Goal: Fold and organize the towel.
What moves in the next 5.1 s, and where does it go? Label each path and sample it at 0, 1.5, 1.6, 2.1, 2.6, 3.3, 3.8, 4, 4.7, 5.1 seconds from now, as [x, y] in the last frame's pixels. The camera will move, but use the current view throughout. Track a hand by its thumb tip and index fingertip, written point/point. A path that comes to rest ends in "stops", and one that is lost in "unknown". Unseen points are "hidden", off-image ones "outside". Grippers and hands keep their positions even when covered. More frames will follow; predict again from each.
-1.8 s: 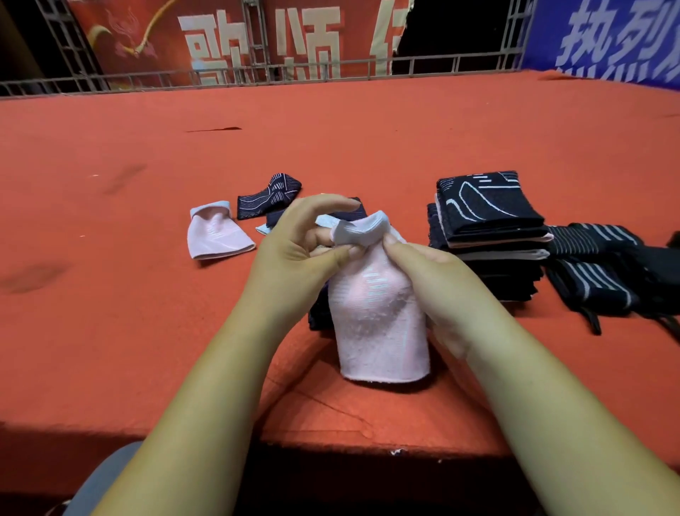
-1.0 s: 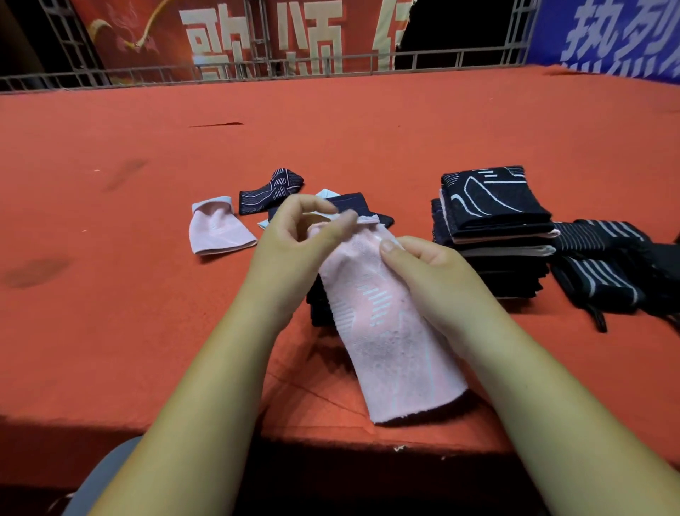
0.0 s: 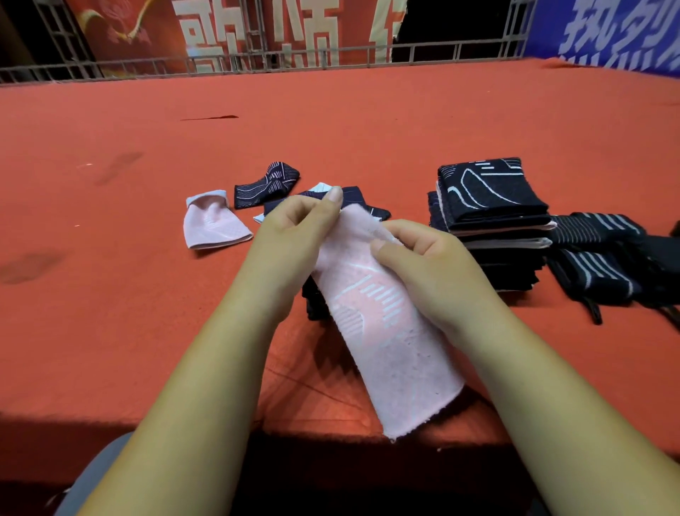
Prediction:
pink knit sleeve: [382, 319] [366, 256] [368, 258] [375, 256] [385, 259] [368, 236] [358, 224] [350, 222] [351, 250] [363, 252]
left hand: [343, 190]/[338, 226] [355, 228]/[350, 202] [356, 228]/[351, 206] [358, 224]/[346, 220] [366, 217]/[362, 243] [341, 208]/[348, 218] [335, 229]/[318, 197] [326, 220]/[310, 208] [321, 191]/[330, 230] [340, 213]/[331, 224]
right hand: [380, 247]/[361, 242] [390, 230]/[389, 199] [393, 230]/[389, 205] [397, 224]/[397, 215] [410, 211]/[414, 197] [383, 238]/[389, 222] [390, 238]/[399, 195] [383, 232]/[388, 205] [396, 202]/[381, 226] [414, 203]/[405, 230]

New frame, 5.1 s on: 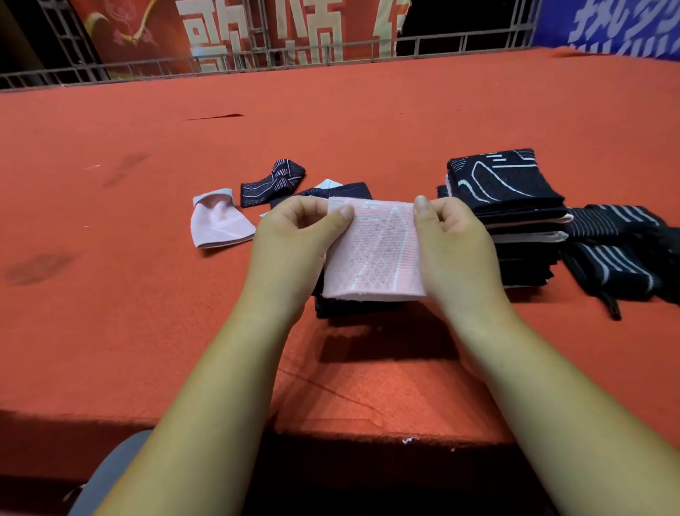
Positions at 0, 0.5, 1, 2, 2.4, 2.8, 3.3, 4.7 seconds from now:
pink knit sleeve: [374, 249] [369, 221] [352, 243] [322, 261] stops
pink knit sleeve: [219, 220] [219, 220] [219, 220] [219, 220] [219, 220] [219, 220] [231, 233] [409, 249]
left hand: [348, 210]/[340, 221] [344, 228]/[342, 190] [330, 241]/[327, 222] [238, 254]/[246, 251] [211, 266]/[212, 255] [209, 266]/[215, 246] [189, 251]/[197, 229] [325, 266]/[334, 256]
right hand: [424, 198]/[415, 226] [403, 201]/[409, 191] [377, 246]/[368, 222] [318, 259]/[314, 253] [239, 317]/[238, 302] [252, 313]/[244, 305] [246, 302]/[268, 277] [448, 231]/[453, 254]

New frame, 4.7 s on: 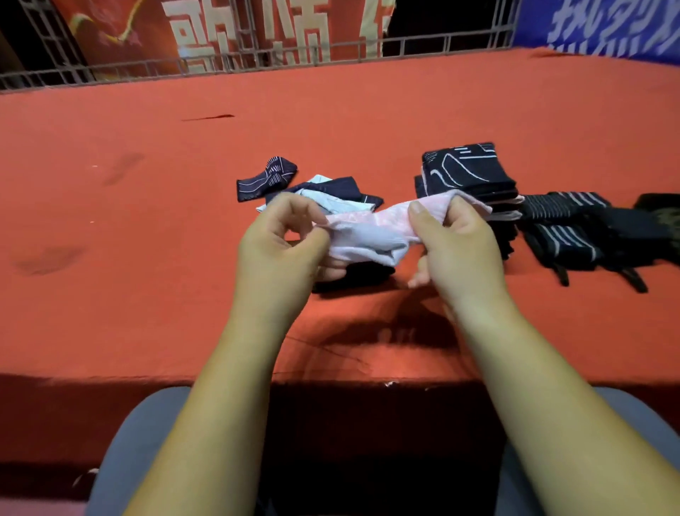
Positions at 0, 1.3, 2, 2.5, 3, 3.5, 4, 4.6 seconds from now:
pink knit sleeve: [388, 228] [352, 230] [355, 229] [308, 246] [339, 277] [335, 248] [337, 246] [342, 248]
left hand: [317, 239]/[324, 229] [285, 259]/[288, 248] [296, 246]/[290, 236] [271, 221]/[277, 220] [298, 246]/[296, 226] [302, 219]/[292, 193] [305, 218]/[297, 202] [311, 222]/[304, 213]
right hand: [418, 209]/[422, 229] [347, 217]/[350, 229] [370, 220]/[361, 235] [306, 258]/[337, 252] [361, 218]/[358, 233] [360, 211]/[356, 190] [353, 221]/[356, 191] [362, 224]/[360, 213]

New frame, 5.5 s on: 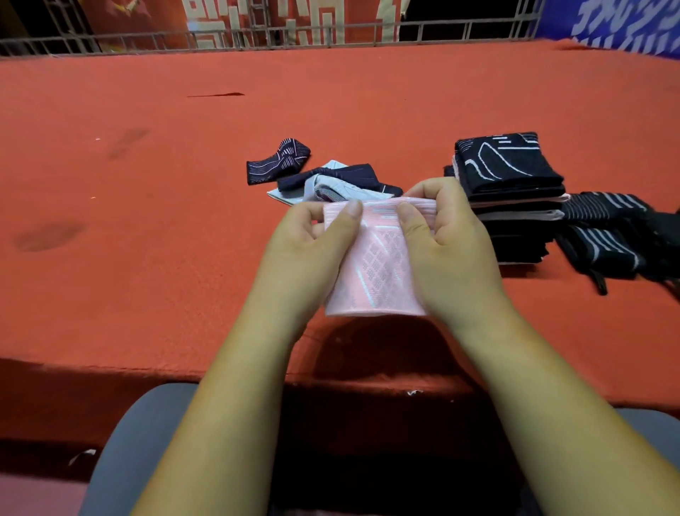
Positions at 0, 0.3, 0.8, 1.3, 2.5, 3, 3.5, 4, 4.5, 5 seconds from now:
pink knit sleeve: [378, 257] [387, 243] [376, 204] [369, 221] [361, 220] [361, 220] [361, 220] [361, 220] hidden hidden
light blue knit sleeve: [342, 189] [342, 189] [342, 189] [342, 189] [342, 189] [378, 156] [422, 4] hidden hidden hidden
left hand: [357, 210]/[351, 218] [368, 237]/[353, 229] [346, 222]/[334, 188] [358, 239]/[336, 212] [314, 169]/[325, 196] [323, 185]/[328, 189] [310, 104]/[312, 79] [352, 143]/[357, 102] [312, 182]/[325, 188] [322, 176]/[326, 173]
right hand: [405, 207]/[408, 201] [416, 204]/[415, 209] [402, 215]/[404, 197] [391, 232]/[398, 195] [382, 219]/[384, 202] [376, 224]/[377, 209] [373, 208]/[378, 178] [381, 169]/[388, 143] [373, 206]/[359, 197] [380, 207]/[365, 207]

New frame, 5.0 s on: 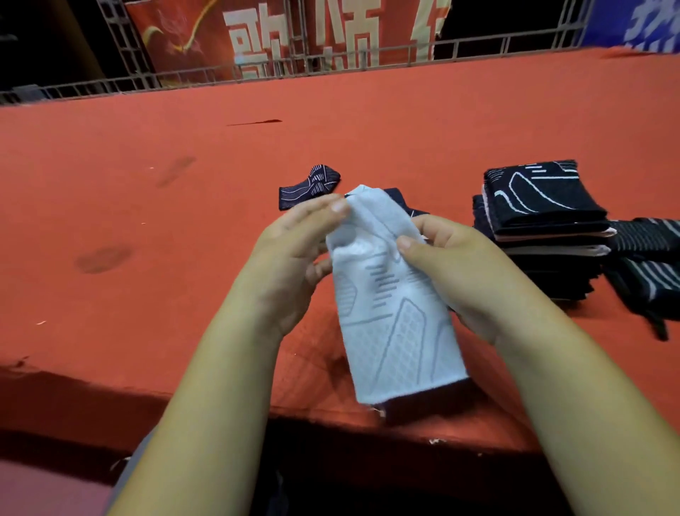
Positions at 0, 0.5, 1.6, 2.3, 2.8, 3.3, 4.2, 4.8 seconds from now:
light blue knit sleeve: [391, 296] [392, 304] [369, 288] [357, 272] [361, 268] [379, 275] [391, 235] [388, 251]
left hand: [342, 214]/[347, 209] [319, 231]/[332, 224] [329, 236]/[324, 214] [346, 246]/[337, 214] [343, 234]/[324, 242] [348, 232]/[352, 254] [354, 246]/[361, 224] [365, 261]/[375, 256]
right hand: [401, 243]/[386, 243] [408, 231]/[388, 240] [391, 232]/[410, 193] [386, 244]/[376, 214] [396, 231]/[390, 227] [414, 226]/[399, 213] [417, 237]/[412, 209] [413, 255]/[410, 240]

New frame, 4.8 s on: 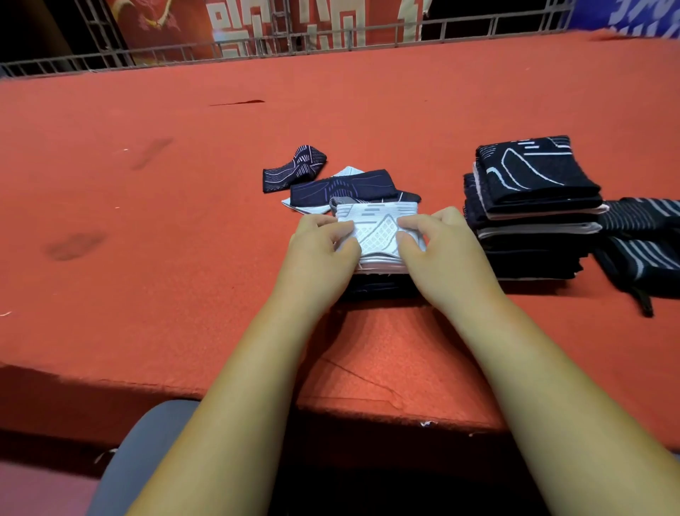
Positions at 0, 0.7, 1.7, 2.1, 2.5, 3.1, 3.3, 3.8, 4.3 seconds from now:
black sleeve with white lines: [395, 198] [395, 198] [359, 197] [315, 161] [367, 182] [406, 267] [393, 285] [390, 285] [370, 289]
left hand: [353, 242]/[364, 237] [312, 201]/[317, 205] [337, 207]/[331, 206] [298, 128]/[291, 121] [345, 114]/[350, 98] [332, 213]/[358, 208] [312, 234]/[297, 218] [296, 219]/[311, 209] [325, 201]/[316, 202]
right hand: [403, 234]/[400, 220] [390, 230]/[395, 215] [389, 230]/[388, 215] [393, 220]/[394, 198] [373, 186]/[379, 125] [408, 222]/[385, 207] [393, 249]/[371, 238] [382, 229]/[385, 252] [362, 242]/[373, 266]

